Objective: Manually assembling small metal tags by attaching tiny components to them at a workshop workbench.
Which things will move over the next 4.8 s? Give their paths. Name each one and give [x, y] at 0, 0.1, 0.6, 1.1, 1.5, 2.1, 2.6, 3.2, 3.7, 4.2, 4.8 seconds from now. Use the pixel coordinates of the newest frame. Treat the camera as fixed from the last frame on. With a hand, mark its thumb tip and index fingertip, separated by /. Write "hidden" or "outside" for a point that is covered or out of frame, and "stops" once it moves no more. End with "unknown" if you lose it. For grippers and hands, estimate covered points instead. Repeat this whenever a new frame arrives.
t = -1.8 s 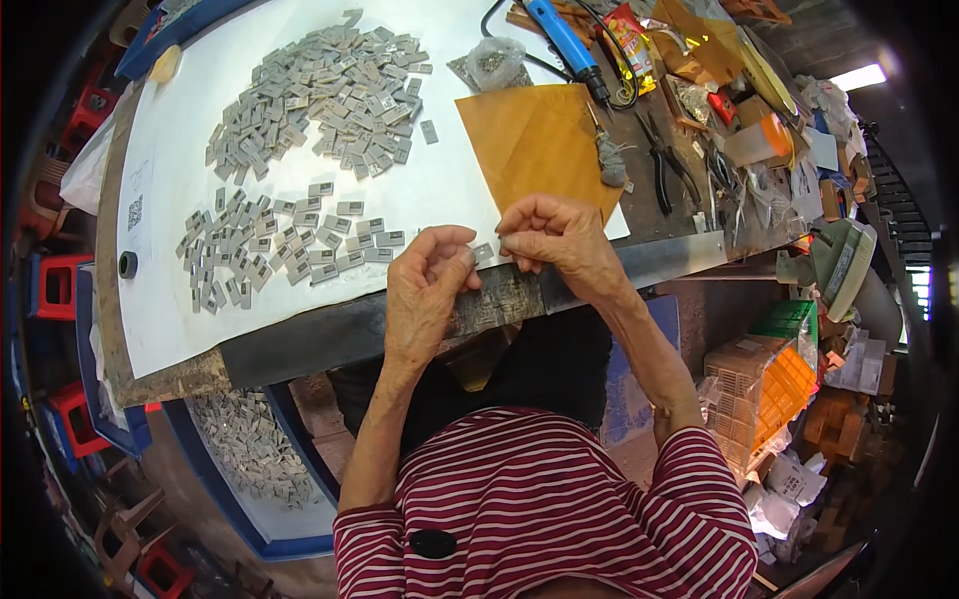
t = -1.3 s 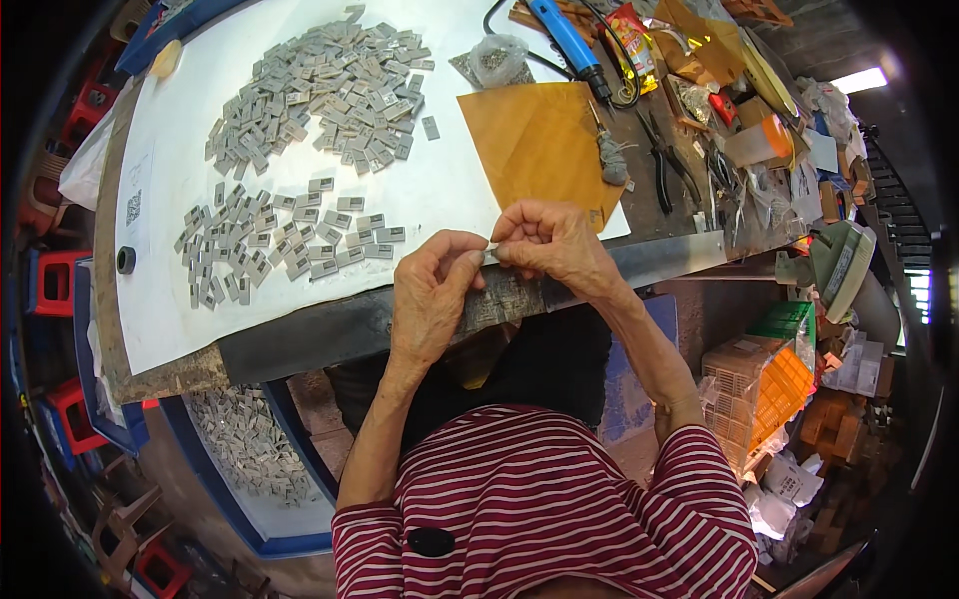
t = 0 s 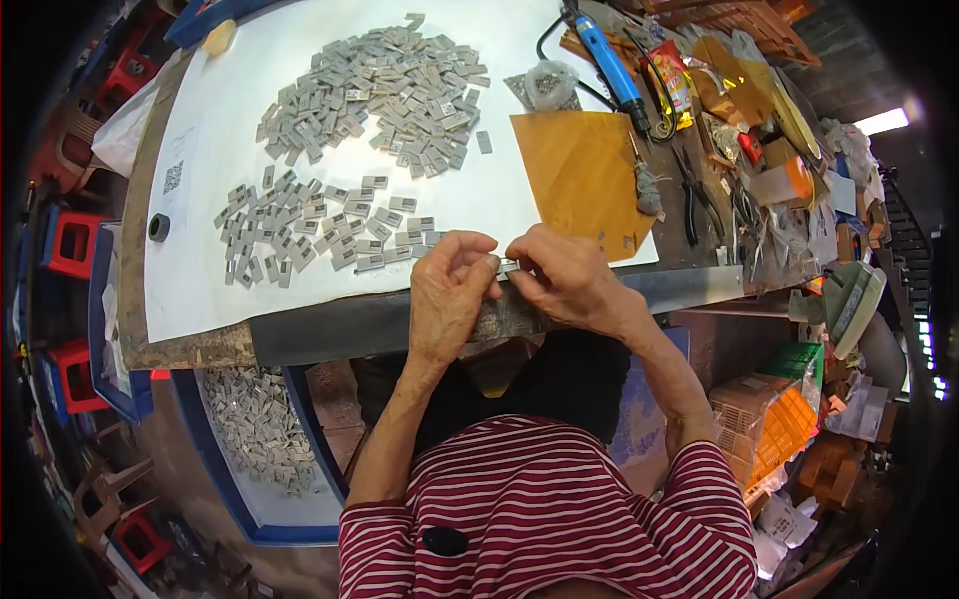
small grey metal tag: [506, 268] [497, 269] [446, 204] [435, 203] stops
small grey metal tag: hidden hidden hidden hidden hidden hidden hidden hidden hidden [487, 150] [538, 243]
tiny metal clip: hidden hidden hidden hidden [566, 241] [580, 226] [592, 213] [586, 209] [587, 210] [587, 209] [569, 231]
left hand: [491, 258]/[492, 246] [481, 256]/[481, 243] [395, 255]/[392, 236] [408, 259]/[410, 245] [451, 259]/[456, 247] [441, 180]/[441, 163] [452, 172]/[460, 159] [459, 166]/[463, 155] [455, 164]/[461, 152] [484, 164]/[492, 145] [534, 244]/[537, 228]
right hand: [520, 274]/[518, 256] [511, 268]/[509, 251] [459, 208]/[463, 197] [541, 201]/[539, 196] [582, 243]/[581, 238] [584, 233]/[589, 231] [595, 219]/[596, 214] [595, 208]/[588, 212] [595, 208]/[592, 214] [594, 207]/[591, 208] [578, 228]/[576, 230]

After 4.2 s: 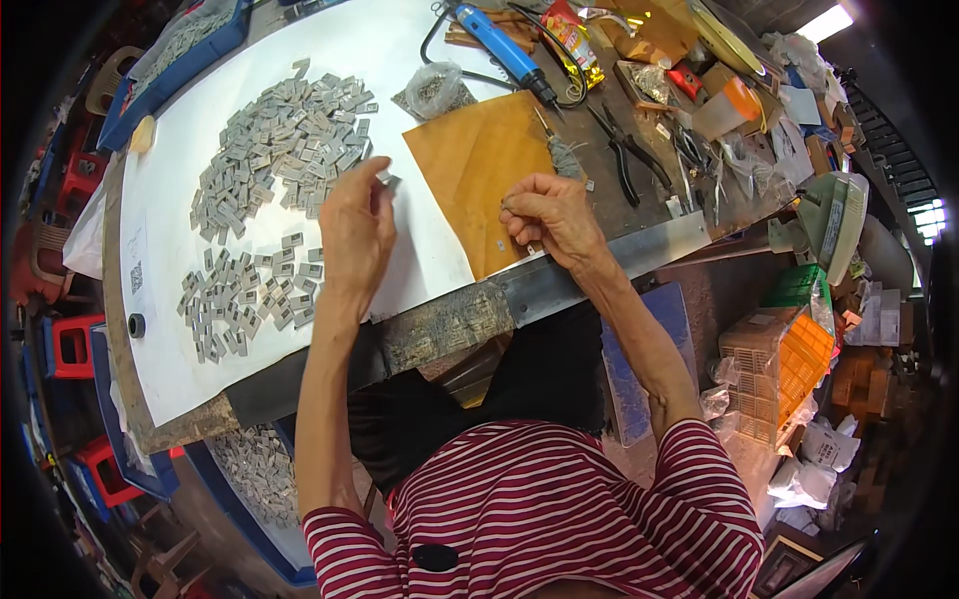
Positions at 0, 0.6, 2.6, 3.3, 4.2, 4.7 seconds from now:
small grey metal tag: [384, 177] [447, 257] [467, 279] [414, 291] [360, 253] [356, 254]
tiny metal clip: [503, 202] [484, 233] [474, 269] hidden hidden hidden
left hand: [384, 192]/[387, 170] [446, 258]/[448, 239] [469, 285]/[469, 269] [411, 295]/[410, 280] [337, 316]/[335, 297] [361, 306]/[360, 289]
right hand: [510, 198]/[508, 200] [491, 227]/[492, 229] [481, 268]/[473, 264] [440, 291]/[431, 274] [377, 260]/[378, 246] [483, 221]/[482, 217]

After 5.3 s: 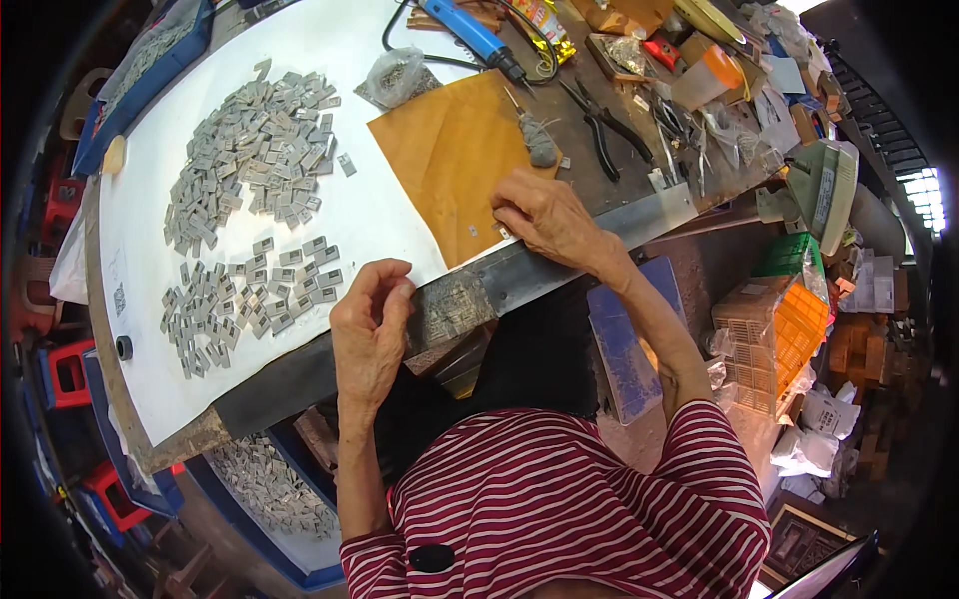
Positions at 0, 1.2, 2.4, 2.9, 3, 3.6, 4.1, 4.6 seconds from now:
small grey metal tag: hidden hidden [416, 265] [411, 269] [409, 268] [419, 273] [412, 278] [410, 288]
tiny metal clip: [503, 232] [477, 197] [440, 210] [434, 222] [433, 215] [440, 233] [426, 234] [428, 241]
left hand: [404, 286]/[406, 272] [344, 178]/[343, 157] [409, 267]/[417, 242] [403, 273]/[410, 245] [401, 274]/[408, 248] [408, 280]/[415, 258] [401, 281]/[410, 264] [401, 294]/[410, 273]
right hand: [503, 211]/[504, 203] [486, 200]/[479, 189] [447, 204]/[436, 200] [438, 209]/[432, 211] [439, 209]/[434, 212] [443, 222]/[440, 221] [433, 229]/[425, 226] [435, 235]/[426, 228]

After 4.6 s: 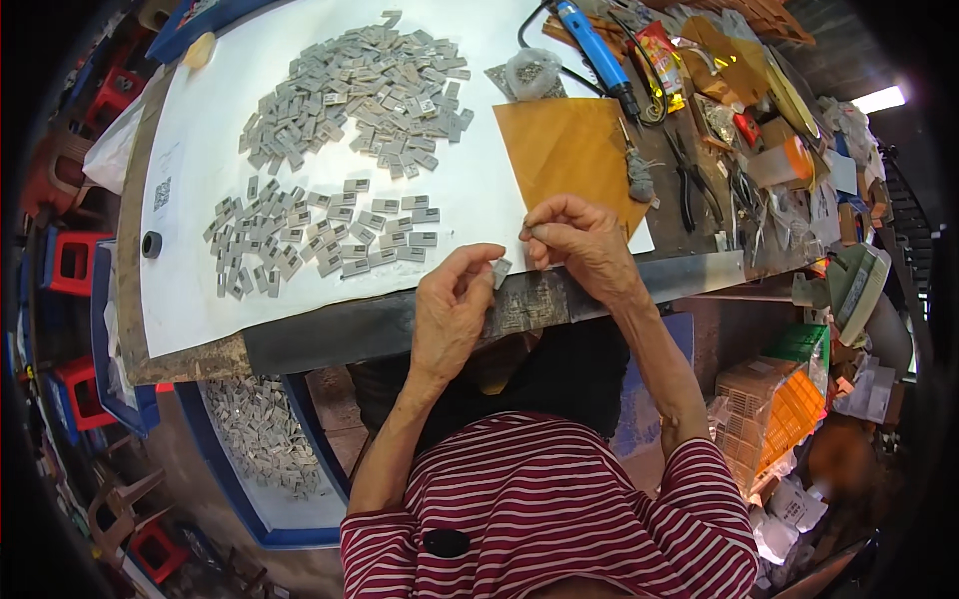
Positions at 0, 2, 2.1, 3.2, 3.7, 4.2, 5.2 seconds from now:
small grey metal tag: [501, 271] [514, 267] [514, 269] [503, 282] [492, 276] [457, 279] [438, 183]
tiny metal clip: [529, 232] [523, 256] [521, 257] hidden hidden hidden hidden
left hand: [491, 273]/[503, 257] [505, 275]/[510, 263] [503, 277]/[508, 264] [500, 294]/[494, 266] [493, 287]/[485, 260] [458, 286]/[452, 267] [353, 249]/[350, 220]
right hand: [539, 229]/[531, 219] [524, 256]/[514, 247] [525, 257]/[515, 248] [517, 277]/[509, 265] [510, 267]/[504, 264] [489, 281]/[477, 262] [461, 187]/[460, 175]

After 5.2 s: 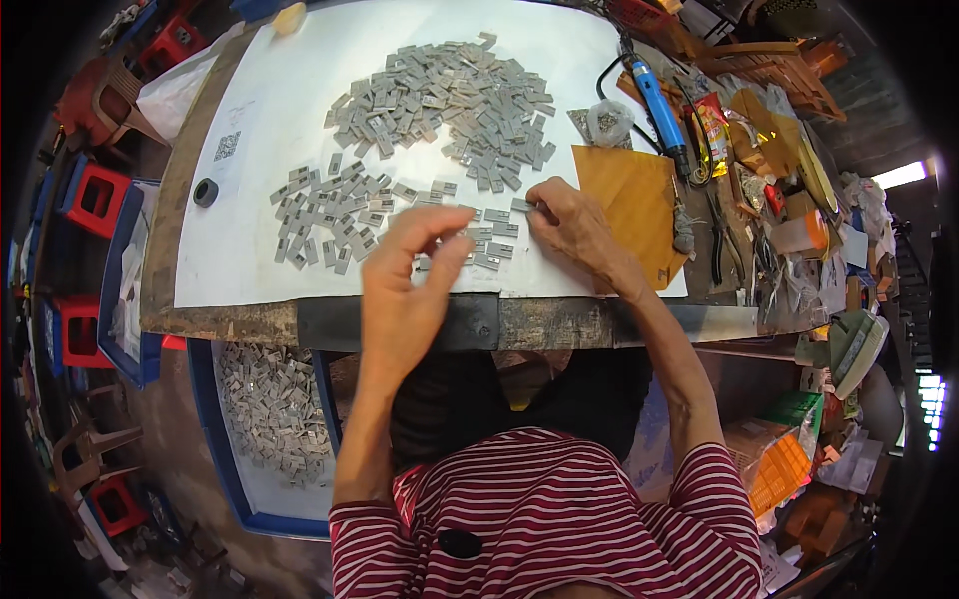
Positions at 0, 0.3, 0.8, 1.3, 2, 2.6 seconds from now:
small grey metal tag: [523, 205] [517, 205] [508, 205] [519, 206] [543, 209] [543, 209]
right hand: [536, 213]/[536, 202] [523, 209]/[520, 197] [520, 213]/[519, 202] [539, 213]/[536, 205] [582, 268]/[570, 253] [790, 406]/[762, 408]

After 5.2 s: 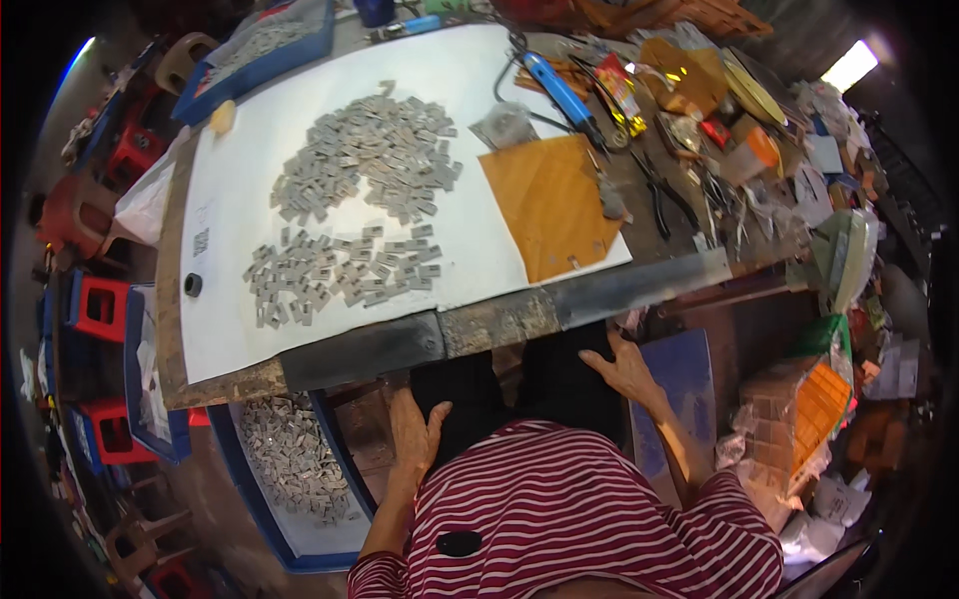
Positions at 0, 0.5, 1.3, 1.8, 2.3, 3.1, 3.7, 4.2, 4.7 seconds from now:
left hand: [446, 405]/[410, 385] [446, 409]/[417, 395] [450, 412]/[419, 403] [453, 411]/[421, 399] stops
right hand: [586, 354]/[604, 331] [604, 342]/[597, 337] [609, 244]/[611, 218] [614, 234]/[613, 223] [610, 252]/[606, 235] [604, 247]/[607, 236] [590, 245]/[591, 238] [563, 243]/[561, 235] [564, 256]/[568, 249]

